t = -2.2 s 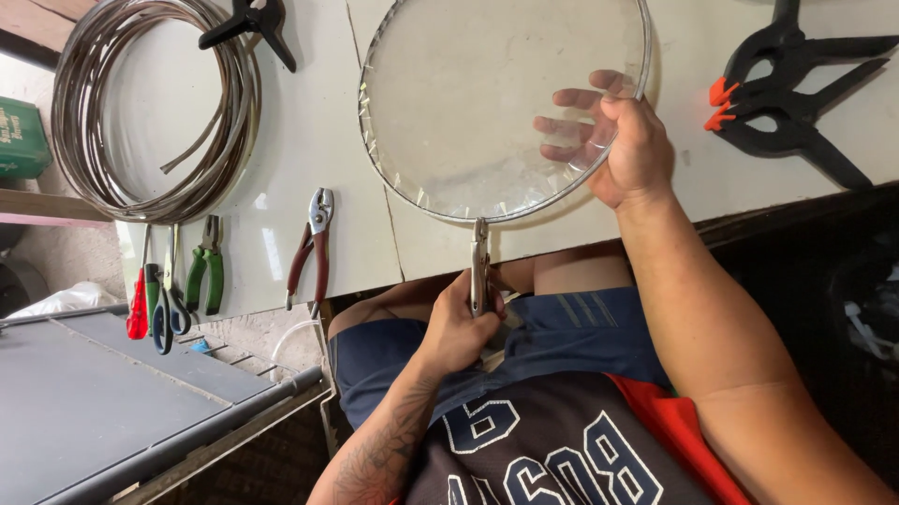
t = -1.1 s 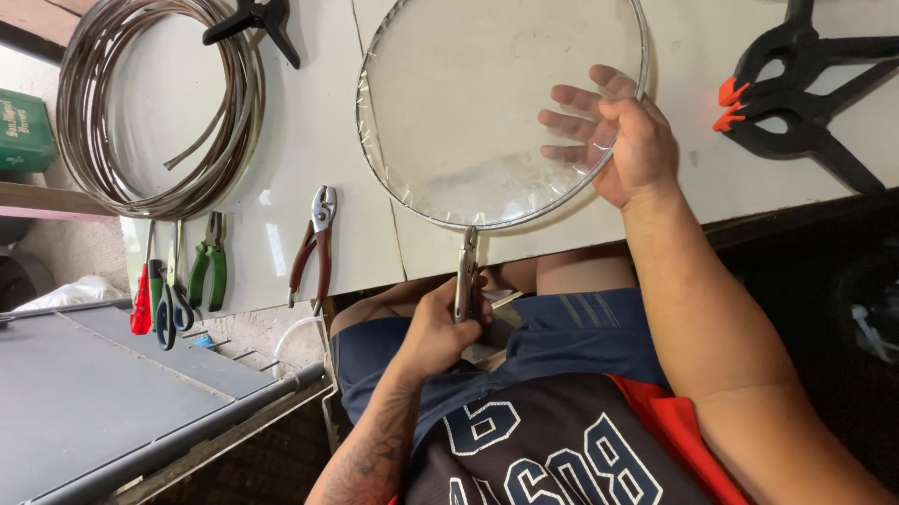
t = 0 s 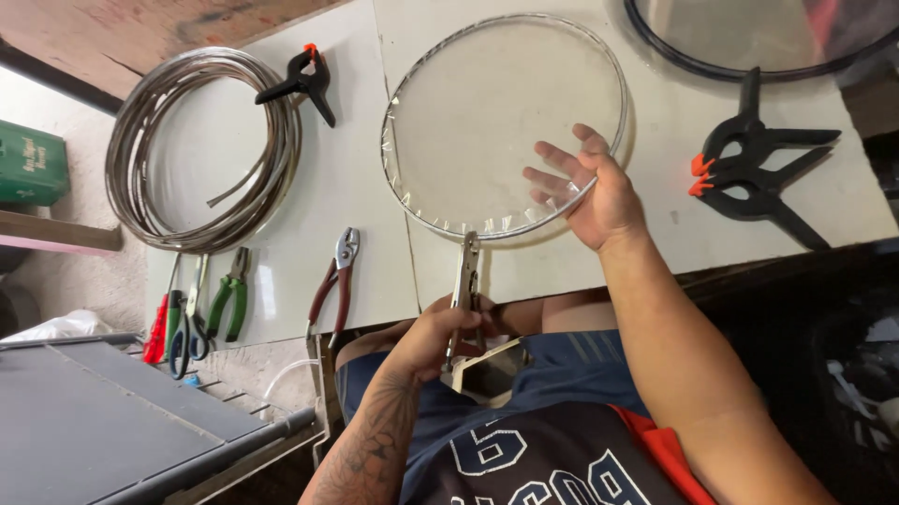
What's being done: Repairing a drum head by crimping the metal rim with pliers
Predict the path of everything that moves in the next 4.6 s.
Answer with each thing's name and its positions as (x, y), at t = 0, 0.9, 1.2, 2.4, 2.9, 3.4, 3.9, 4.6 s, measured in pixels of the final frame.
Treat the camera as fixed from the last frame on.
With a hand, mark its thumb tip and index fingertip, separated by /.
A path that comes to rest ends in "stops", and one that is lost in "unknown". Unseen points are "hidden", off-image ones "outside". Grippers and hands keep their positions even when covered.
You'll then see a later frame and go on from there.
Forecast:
clear drum head with metal rim: (503, 125) (483, 96) (485, 97) (479, 106) (473, 113) (480, 123) stops
silver locking pliers: (464, 292) (439, 261) (442, 259) (449, 278) (435, 281) (449, 291) (458, 297) (459, 292)
left hand: (483, 319)/(495, 307) (450, 325)/(460, 271) (452, 319)/(460, 271) (464, 334)/(470, 290) (449, 337)/(454, 288) (459, 349)/(469, 297) (467, 352)/(473, 297) (467, 343)/(476, 299)
right hand: (581, 156)/(578, 131) (543, 147)/(528, 120) (542, 153)/(527, 125) (528, 181)/(490, 148) (514, 180)/(483, 158) (523, 189)/(492, 171) (518, 209)/(499, 180) (521, 204)/(491, 191)

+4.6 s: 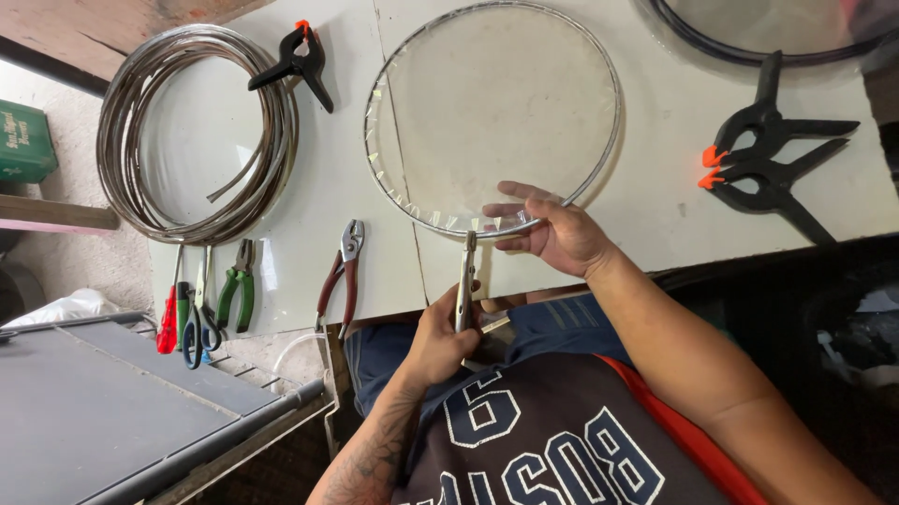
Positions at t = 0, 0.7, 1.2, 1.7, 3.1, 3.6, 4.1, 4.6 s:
left hand: (476, 337)/(483, 291) (468, 338)/(478, 289) (466, 341)/(473, 293) (459, 331)/(467, 293) (471, 327)/(478, 293) (478, 329)/(486, 294) (487, 329)/(493, 297) (492, 328)/(496, 296)
right hand: (529, 202)/(498, 186) (540, 187)/(498, 187) (533, 197)/(505, 182) (578, 169)/(577, 162) (565, 197)/(555, 177) (554, 207)/(547, 185) (552, 209)/(547, 186) (546, 213)/(542, 190)

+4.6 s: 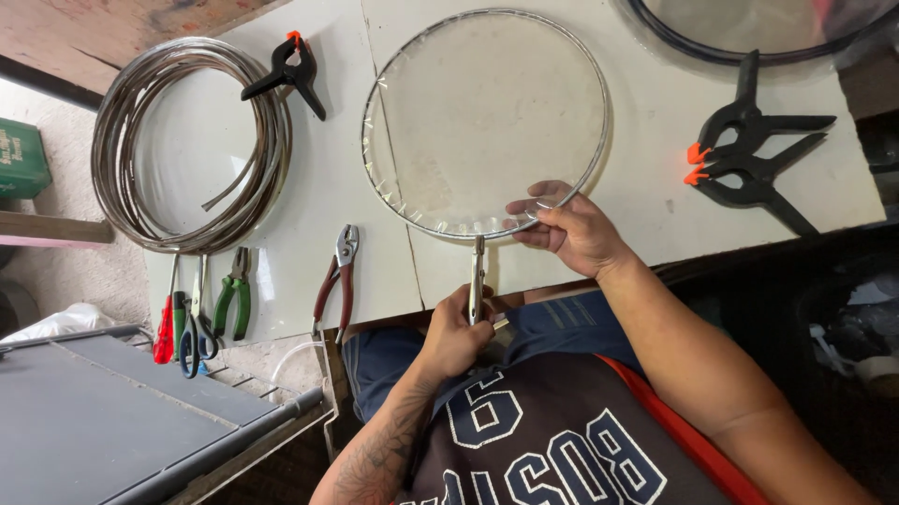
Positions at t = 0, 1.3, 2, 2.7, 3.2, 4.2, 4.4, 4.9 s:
silver locking pliers: (476, 286) (461, 302) (471, 298) (477, 300) (476, 301) (462, 297) stops
left hand: (488, 328)/(492, 298) (476, 338)/(489, 311) (483, 353)/(482, 297) (491, 358)/(488, 290) (486, 353)/(486, 295) (472, 344)/(470, 290) stops
right hand: (539, 214)/(534, 191) (551, 198)/(525, 185) (550, 208)/(520, 186) (552, 209)/(524, 191) (549, 214)/(527, 199) (529, 219)/(509, 219) (521, 222)/(503, 222) (511, 225)/(493, 222)

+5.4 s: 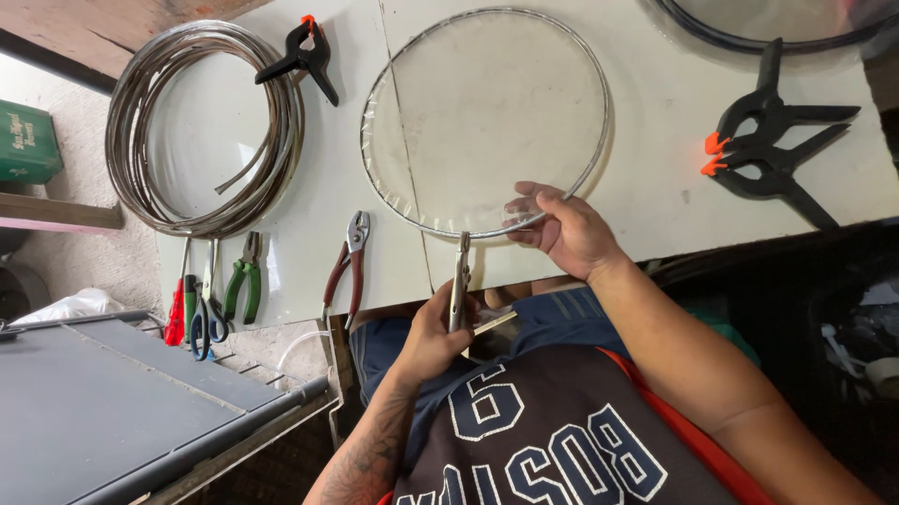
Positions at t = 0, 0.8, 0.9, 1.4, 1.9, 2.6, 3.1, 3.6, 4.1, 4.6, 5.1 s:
clear drum head with metal rim: (486, 122) (491, 123) (489, 123) (490, 125) (495, 138) (500, 134) (497, 135) (498, 135) (497, 127) (500, 125) (491, 125)
silver locking pliers: (459, 286) (462, 288) (463, 289) (468, 291) (476, 300) (474, 299) (474, 296) (477, 295) (463, 287) (472, 286) (458, 288)
left hand: (469, 336)/(471, 287) (473, 334)/(474, 280) (473, 334)/(473, 282) (480, 336)/(473, 279) (482, 346)/(477, 285) (478, 346)/(482, 293) (477, 341)/(480, 285) (479, 338)/(489, 302) (468, 328)/(478, 299) (482, 321)/(490, 300) (464, 326)/(475, 301)
right hand: (539, 196)/(518, 187) (533, 204)/(512, 192) (532, 205)/(512, 192) (529, 210)/(511, 195) (537, 225)/(517, 209) (535, 228)/(516, 208) (537, 227)/(517, 210) (535, 228)/(515, 210) (530, 224)/(510, 207) (522, 224)/(504, 220) (535, 207)/(516, 201)

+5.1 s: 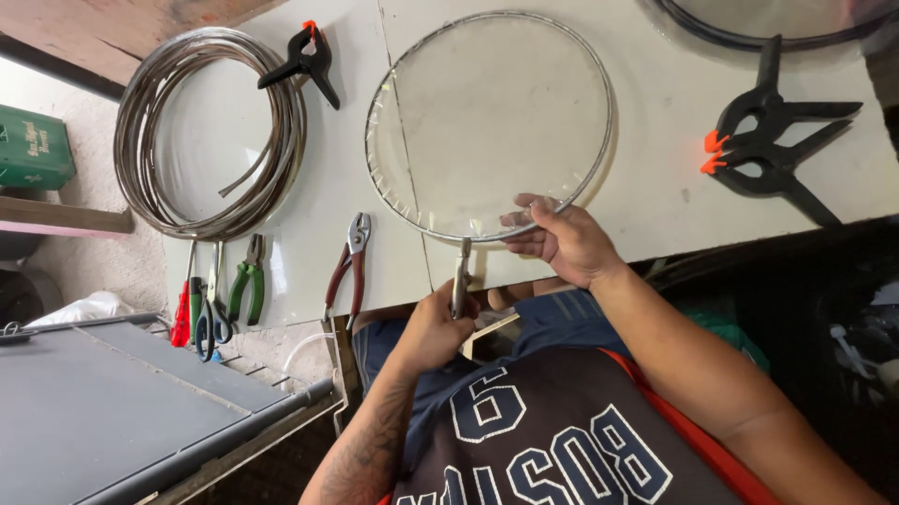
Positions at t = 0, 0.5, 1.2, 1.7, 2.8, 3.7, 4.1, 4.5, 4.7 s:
left hand: (465, 326)/(476, 301) (480, 324)/(490, 293) (465, 318)/(475, 288) (464, 320)/(474, 285) (473, 314)/(482, 288) (471, 319)/(480, 288) (467, 307)/(471, 280) stops
right hand: (535, 207)/(516, 201) (530, 214)/(514, 201) (558, 190)/(518, 191) (531, 220)/(512, 205) (511, 235)/(496, 222) (526, 224)/(509, 209) (546, 205)/(515, 202) (526, 221)/(505, 210) (530, 217)/(507, 212)

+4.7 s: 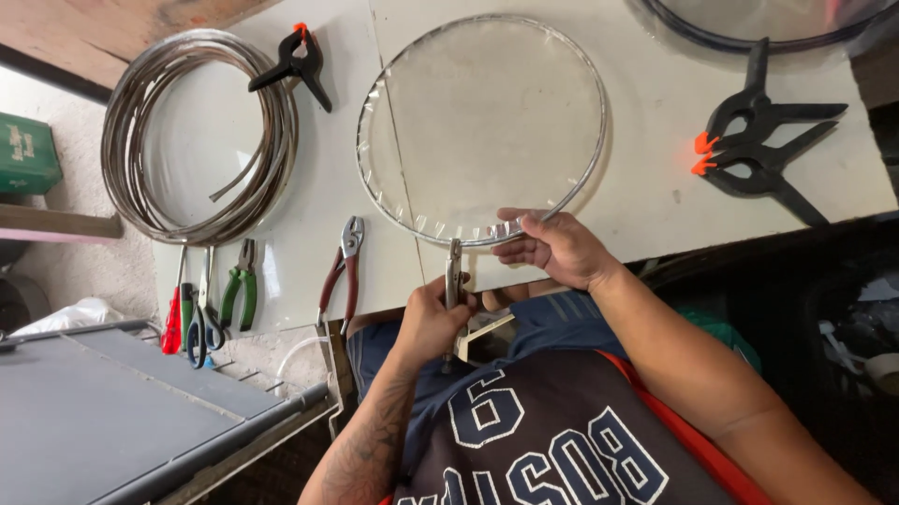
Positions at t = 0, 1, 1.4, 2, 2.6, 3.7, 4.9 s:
silver locking pliers: (452, 285) (455, 282) (455, 284) (467, 283) (465, 282) (465, 280) (467, 275)

